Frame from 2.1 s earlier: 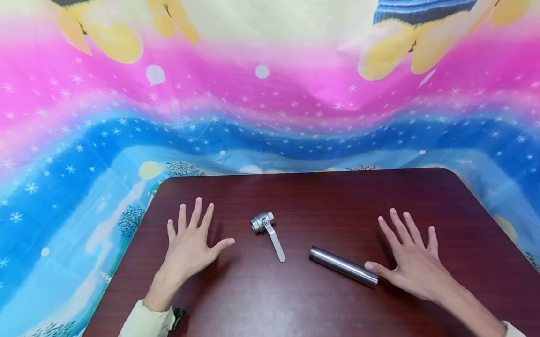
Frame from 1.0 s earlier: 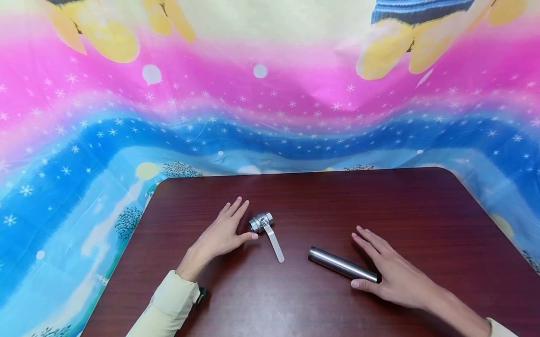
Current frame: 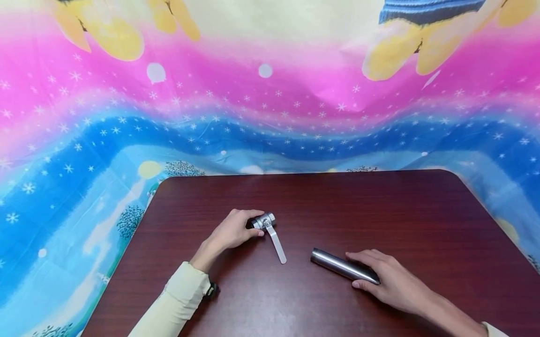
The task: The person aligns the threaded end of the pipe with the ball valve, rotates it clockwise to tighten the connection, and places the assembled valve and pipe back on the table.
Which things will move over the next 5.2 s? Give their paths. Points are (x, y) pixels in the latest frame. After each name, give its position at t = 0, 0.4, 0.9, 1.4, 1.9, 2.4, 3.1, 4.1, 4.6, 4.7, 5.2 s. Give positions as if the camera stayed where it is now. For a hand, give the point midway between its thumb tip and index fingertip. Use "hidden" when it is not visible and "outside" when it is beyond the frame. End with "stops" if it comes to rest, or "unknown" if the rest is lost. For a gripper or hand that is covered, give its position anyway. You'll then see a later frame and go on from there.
steel ball valve with lever handle: (265, 224) (265, 228) (264, 231) (263, 233) (262, 234) (262, 233) (262, 234) (262, 231) (262, 223) (262, 223) (264, 217)
threaded steel pipe: (345, 267) (344, 265) (344, 254) (337, 242) (331, 234) (330, 232) (330, 233) (328, 230) (331, 223) (330, 222) (326, 215)
right hand: (352, 269) (353, 269) (353, 257) (347, 242) (341, 234) (341, 233) (343, 233) (339, 228) (342, 220) (341, 219) (338, 212)

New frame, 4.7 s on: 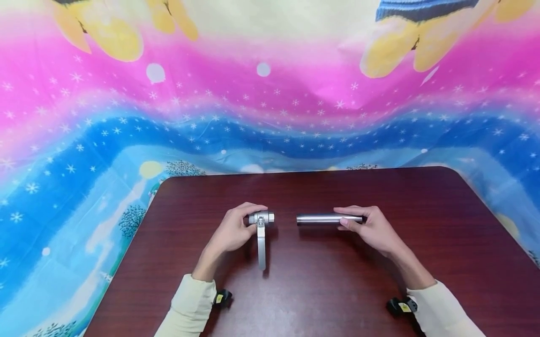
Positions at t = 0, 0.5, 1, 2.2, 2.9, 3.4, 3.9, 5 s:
steel ball valve with lever handle: (262, 221) (264, 215) (265, 211) stops
threaded steel pipe: (330, 220) (325, 213) (320, 210) (316, 208) stops
left hand: (264, 218) (266, 212) (268, 208) stops
right hand: (341, 216) (338, 210) (334, 207) (325, 204) stops

